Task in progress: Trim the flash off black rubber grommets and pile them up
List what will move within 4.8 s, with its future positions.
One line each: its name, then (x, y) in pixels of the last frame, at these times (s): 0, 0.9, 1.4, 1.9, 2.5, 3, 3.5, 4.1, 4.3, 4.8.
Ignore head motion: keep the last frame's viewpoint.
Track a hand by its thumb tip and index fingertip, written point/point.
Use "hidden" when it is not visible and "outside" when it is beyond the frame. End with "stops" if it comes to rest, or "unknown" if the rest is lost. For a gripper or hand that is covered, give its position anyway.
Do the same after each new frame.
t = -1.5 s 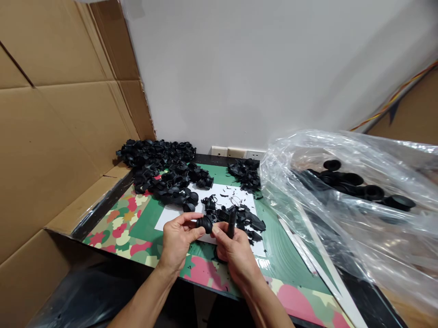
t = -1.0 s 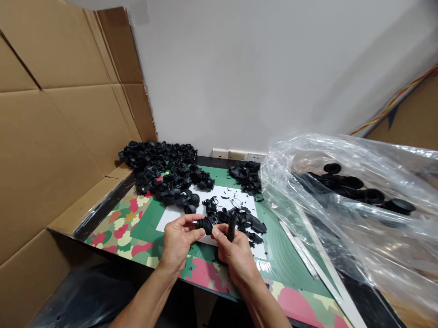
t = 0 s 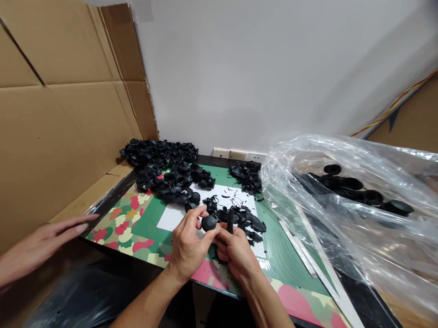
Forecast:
black pen-shaped trimming tool: (231, 221) (234, 240) (384, 164) (338, 180) (225, 215) (221, 222) (259, 196) (227, 219) (226, 218) (216, 203)
black ribbed rubber grommet: (209, 223) (225, 228) hidden hidden hidden hidden hidden hidden hidden hidden
black ribbed rubber grommet: hidden hidden (211, 200) (206, 205) (212, 212) (210, 215) (209, 234) (208, 219) (209, 221) (211, 221)
left hand: (215, 227)/(207, 208) (222, 215)/(225, 226) (207, 201)/(212, 197) (207, 202)/(203, 198) (220, 214)/(210, 220) (215, 218)/(211, 222) (213, 240)/(204, 247) (214, 225)/(208, 229) (212, 227)/(214, 227) (210, 230)/(215, 232)
right hand: (211, 225)/(216, 232) (234, 238)/(226, 231) (361, 165)/(354, 168) (318, 179)/(315, 175) (222, 218)/(224, 226) (219, 225)/(219, 227) (248, 202)/(251, 205) (217, 220)/(219, 230) (219, 220)/(223, 231) (225, 208)/(223, 208)

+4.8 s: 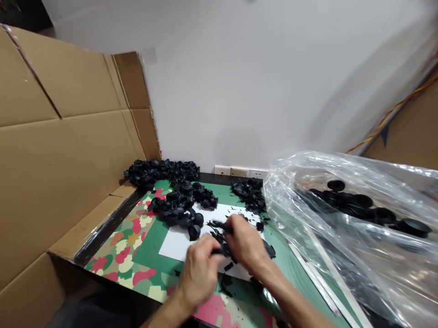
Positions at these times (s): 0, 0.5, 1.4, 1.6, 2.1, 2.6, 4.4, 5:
black pen-shaped trimming tool: (222, 226) (241, 220) (240, 229) (240, 238) (219, 262) (248, 244) hidden hidden
black ribbed rubber grommet: (219, 248) (205, 227) (221, 247) (218, 246) (218, 251) (216, 250) hidden hidden
left hand: (218, 258)/(224, 260) (207, 230)/(203, 222) (222, 239)/(214, 243) (218, 236)/(212, 238) (229, 251)/(215, 250) (215, 243)/(210, 240) outside outside
right hand: (232, 232)/(230, 232) (234, 223)/(234, 231) (223, 231)/(221, 233) (226, 237)/(221, 238) (228, 249)/(225, 250) (240, 243)/(232, 239) unknown

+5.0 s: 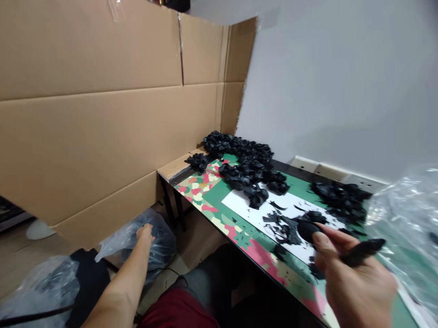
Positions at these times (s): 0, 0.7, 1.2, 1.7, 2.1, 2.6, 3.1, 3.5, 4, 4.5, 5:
black pen-shaped trimming tool: hidden (334, 230) (337, 231) (323, 222) (317, 223) (309, 215) (372, 190) (383, 245) (386, 244) (390, 271) (397, 250)
black ribbed rubber grommet: hidden (294, 219) (288, 211) (288, 209) (285, 207) (276, 204) (275, 199) (289, 210) (295, 216) (296, 221) (291, 219)
left hand: (153, 210)/(150, 210) (258, 209)/(261, 191) (296, 216)/(286, 204) (292, 222)/(292, 203) (285, 210)/(284, 201) (276, 205)/(278, 201) (277, 202)/(279, 198) (295, 214)/(297, 210) (297, 219)/(300, 214) (303, 223)/(301, 222) (295, 222)/(293, 217)

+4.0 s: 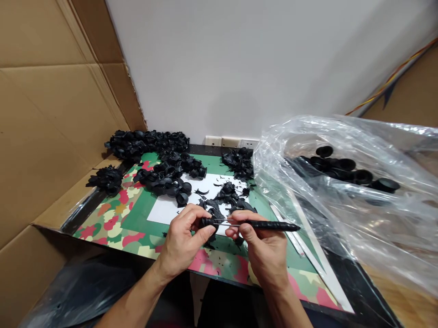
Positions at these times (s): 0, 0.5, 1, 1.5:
black pen-shaped trimming tool: (264, 225) (271, 252) (270, 220) (236, 216)
right hand: (240, 222)/(236, 217) (234, 232)/(232, 232) (251, 217)/(243, 218) (216, 224)/(217, 235)

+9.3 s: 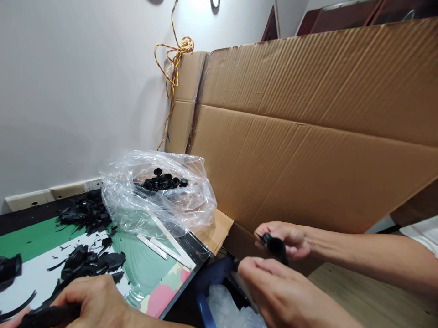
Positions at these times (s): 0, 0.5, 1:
black pen-shaped trimming tool: (48, 316) (61, 311) (76, 304)

